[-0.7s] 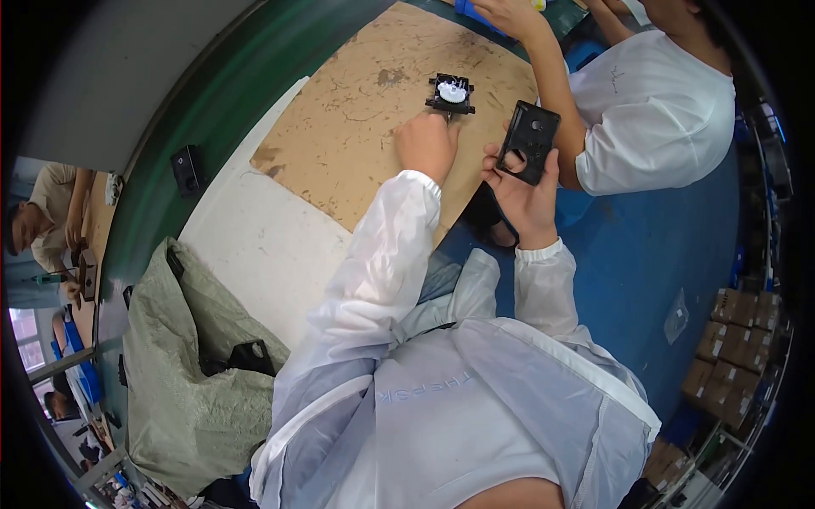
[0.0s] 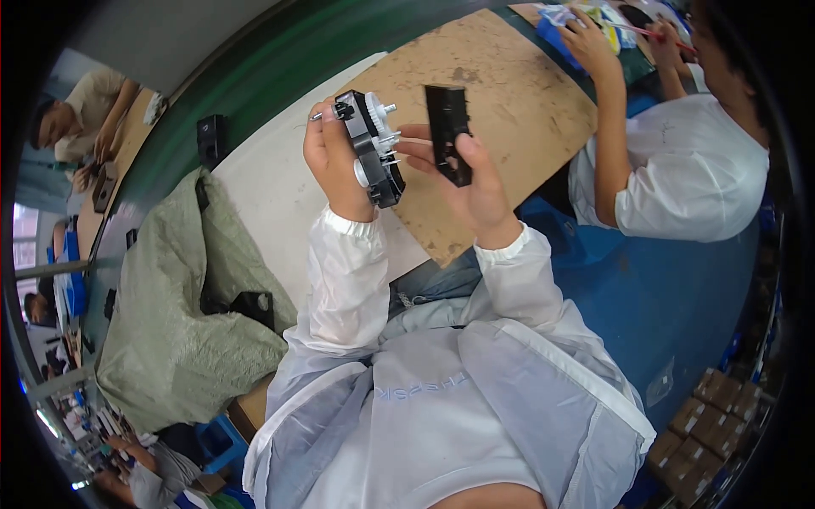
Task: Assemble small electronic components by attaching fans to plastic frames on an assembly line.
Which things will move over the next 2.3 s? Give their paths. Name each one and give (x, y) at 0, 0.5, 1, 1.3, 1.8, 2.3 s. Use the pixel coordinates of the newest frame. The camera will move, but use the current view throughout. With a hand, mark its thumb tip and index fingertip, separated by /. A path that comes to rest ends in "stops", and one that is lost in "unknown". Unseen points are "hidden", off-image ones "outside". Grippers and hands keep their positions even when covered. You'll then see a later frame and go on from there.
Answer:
black gearbox frame with white gears and metal shaft: (371, 146) (316, 165) (321, 164) (322, 165) stops
black plastic cover with round hole: (448, 132) (348, 144) stops
left hand: (330, 108)/(346, 107) (268, 141)/(288, 139) (279, 138)/(291, 140) (288, 139)/(294, 142) (297, 144)/(300, 146) (301, 146)/(307, 140)
right hand: (466, 135)/(427, 111) (351, 146)/(333, 136) (358, 146)/(340, 132) (357, 147)/(336, 140) (356, 140)/(329, 151) (352, 139)/(329, 137)

